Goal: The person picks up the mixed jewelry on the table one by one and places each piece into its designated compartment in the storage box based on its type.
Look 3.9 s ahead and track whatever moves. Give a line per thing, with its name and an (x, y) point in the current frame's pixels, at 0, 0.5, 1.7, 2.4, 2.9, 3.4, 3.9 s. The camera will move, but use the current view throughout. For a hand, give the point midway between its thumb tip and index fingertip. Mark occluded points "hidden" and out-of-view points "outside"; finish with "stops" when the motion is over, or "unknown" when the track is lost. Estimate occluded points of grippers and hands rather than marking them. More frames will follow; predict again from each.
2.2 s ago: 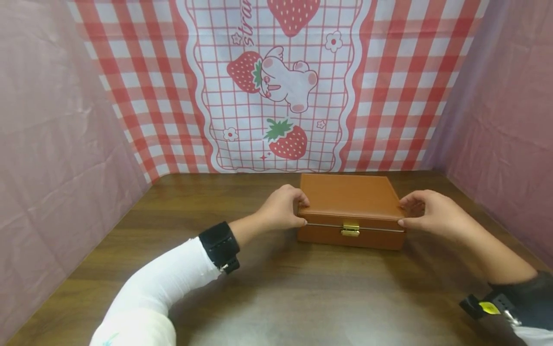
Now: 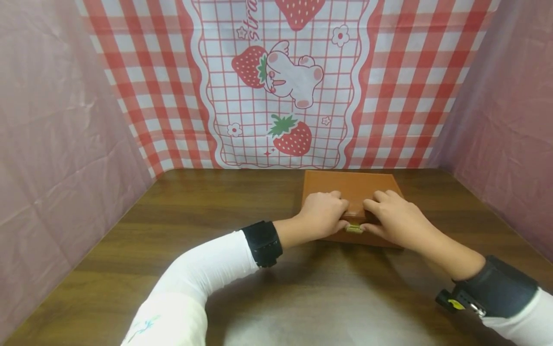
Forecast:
brown leather jewelry box with gold clasp: (354, 207) (355, 208) (356, 208) (349, 208) (328, 204) (304, 204) (299, 205)
left hand: (349, 220) (336, 199) (316, 195) (312, 194) (293, 193) (272, 196) (267, 197)
right hand: (370, 223) (377, 208) (395, 198) (388, 196) (367, 193) (343, 193) (338, 194)

